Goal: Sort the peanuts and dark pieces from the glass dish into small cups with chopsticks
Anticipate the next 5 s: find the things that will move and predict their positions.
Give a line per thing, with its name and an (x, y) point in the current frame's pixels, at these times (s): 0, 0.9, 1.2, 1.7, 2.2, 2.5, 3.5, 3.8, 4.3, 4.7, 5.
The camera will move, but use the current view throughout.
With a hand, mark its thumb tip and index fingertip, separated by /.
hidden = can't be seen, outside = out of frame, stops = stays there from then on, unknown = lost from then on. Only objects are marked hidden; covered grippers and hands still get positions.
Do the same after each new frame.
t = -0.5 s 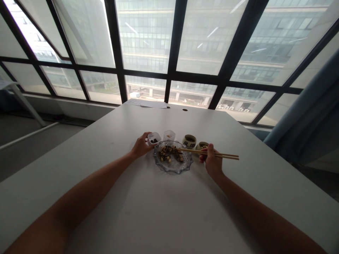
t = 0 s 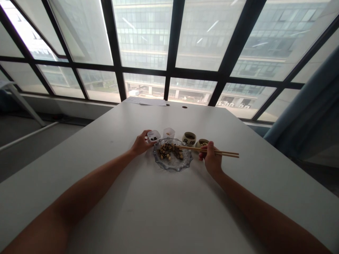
pair of wooden chopsticks: (210, 151) (198, 139) (174, 134) (189, 138) (197, 141) (197, 144) (210, 150) (209, 150) (221, 146) (233, 143) (232, 142)
left hand: (157, 142)/(152, 131) (156, 142)/(153, 131) (157, 142)/(153, 130) (157, 142)/(153, 131) (157, 142)/(153, 131) (157, 142)/(153, 131) (156, 142)/(151, 131) (155, 141)/(151, 130) (159, 136)/(150, 124) (195, 145)/(188, 132) (191, 144)/(189, 130)
right hand: (210, 140)/(202, 149) (200, 129)/(191, 137) (165, 129)/(168, 137) (181, 127)/(181, 141) (184, 138)/(190, 147) (185, 140)/(191, 149) (211, 139)/(205, 147) (213, 139)/(205, 148) (224, 136)/(212, 143) (242, 133)/(226, 139) (243, 133)/(229, 140)

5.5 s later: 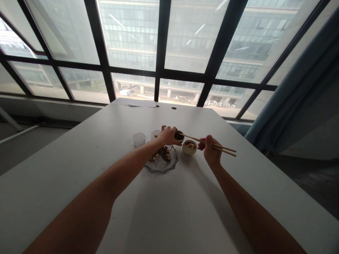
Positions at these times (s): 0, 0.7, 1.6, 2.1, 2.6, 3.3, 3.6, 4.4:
pair of wooden chopsticks: (209, 143) (196, 151) (197, 149) (201, 147) (198, 153) (187, 144) (184, 141) (190, 146)
left hand: (182, 145)/(177, 131) (177, 138)/(174, 129) (142, 143)/(134, 132) (141, 145)/(136, 134) stops
right hand: (209, 135)/(201, 141) (186, 143)/(186, 155) (199, 137)/(191, 148) (207, 136)/(199, 146) (196, 143)/(188, 146) (177, 135)/(181, 150) (178, 132)/(178, 144) (175, 145)/(183, 153)

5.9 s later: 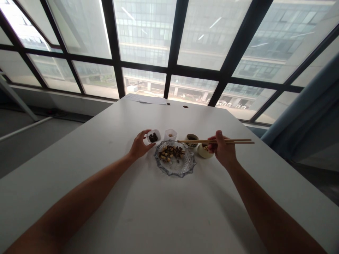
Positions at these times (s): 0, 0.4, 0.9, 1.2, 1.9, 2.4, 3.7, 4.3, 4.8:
pair of wooden chopsticks: (216, 141) (188, 147) (195, 143) (198, 154) (193, 150) (207, 148) (234, 140) (260, 141) (258, 141)
left hand: (155, 143)/(151, 131) (157, 144)/(153, 132) (157, 144)/(153, 132) (157, 144)/(152, 132) (157, 144)/(153, 132) (154, 143)/(151, 131) (168, 131)/(166, 132) (205, 156)/(206, 142) (204, 158)/(207, 144)
right hand: (218, 131)/(209, 140) (175, 142)/(175, 145) (188, 135)/(184, 143) (189, 145)/(187, 155) (184, 144)/(184, 152) (211, 137)/(205, 145) (244, 129)/(229, 137) (255, 124)/(246, 140) (254, 126)/(245, 141)

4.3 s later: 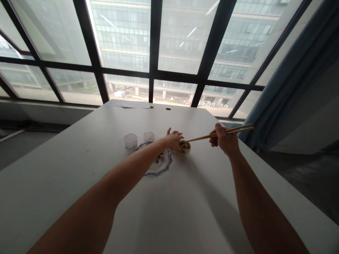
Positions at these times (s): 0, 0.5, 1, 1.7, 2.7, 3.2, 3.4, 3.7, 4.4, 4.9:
pair of wooden chopsticks: (219, 134) (218, 134) (207, 137) (185, 149) (183, 152) (180, 164) (181, 162) (181, 161) (201, 142) (202, 147)
left hand: (183, 153)/(184, 140) (182, 155)/(185, 142) (168, 138)/(167, 131) (136, 144)/(129, 134) (134, 146)/(130, 135) (135, 147)/(131, 137) (135, 147)/(131, 137) (136, 147)/(131, 138) (139, 140)/(132, 128) (174, 147)/(170, 137)
right hand: (214, 120)/(211, 134) (213, 122)/(210, 135) (202, 123)/(197, 138) (179, 140)/(178, 149) (186, 141)/(181, 150) (175, 161)/(171, 161) (177, 158)/(172, 160) (177, 157)/(172, 159) (208, 133)/(198, 140) (203, 138)/(196, 143)

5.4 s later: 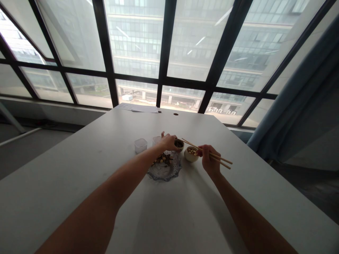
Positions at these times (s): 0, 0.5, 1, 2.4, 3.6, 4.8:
pair of wooden chopsticks: (207, 152) (197, 158) (196, 158) (199, 152) (179, 137) (176, 157)
left hand: (181, 152)/(177, 140) (163, 139)/(162, 132) (143, 145)/(137, 137) (144, 151)/(140, 141) stops
right hand: (204, 145)/(199, 149) (190, 148)/(188, 161) (188, 151)/(189, 161) (195, 142)/(192, 153) (174, 129)/(174, 136) (168, 153)/(172, 162)

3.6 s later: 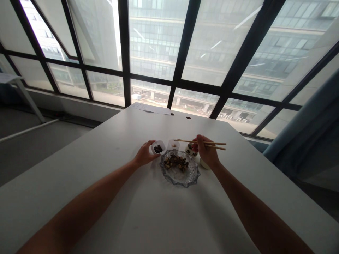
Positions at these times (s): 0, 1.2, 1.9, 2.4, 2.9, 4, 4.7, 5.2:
pair of wooden chopsticks: (201, 143) (196, 164) (211, 160) (216, 176) (226, 160) (207, 167) (209, 164) (218, 162)
right hand: (197, 135)/(194, 142) (189, 158)/(191, 168) (215, 150)/(210, 159) (211, 170)/(205, 171) (223, 150)/(216, 155) (197, 160)/(198, 168) (205, 156)/(200, 162) (219, 152)/(211, 159)

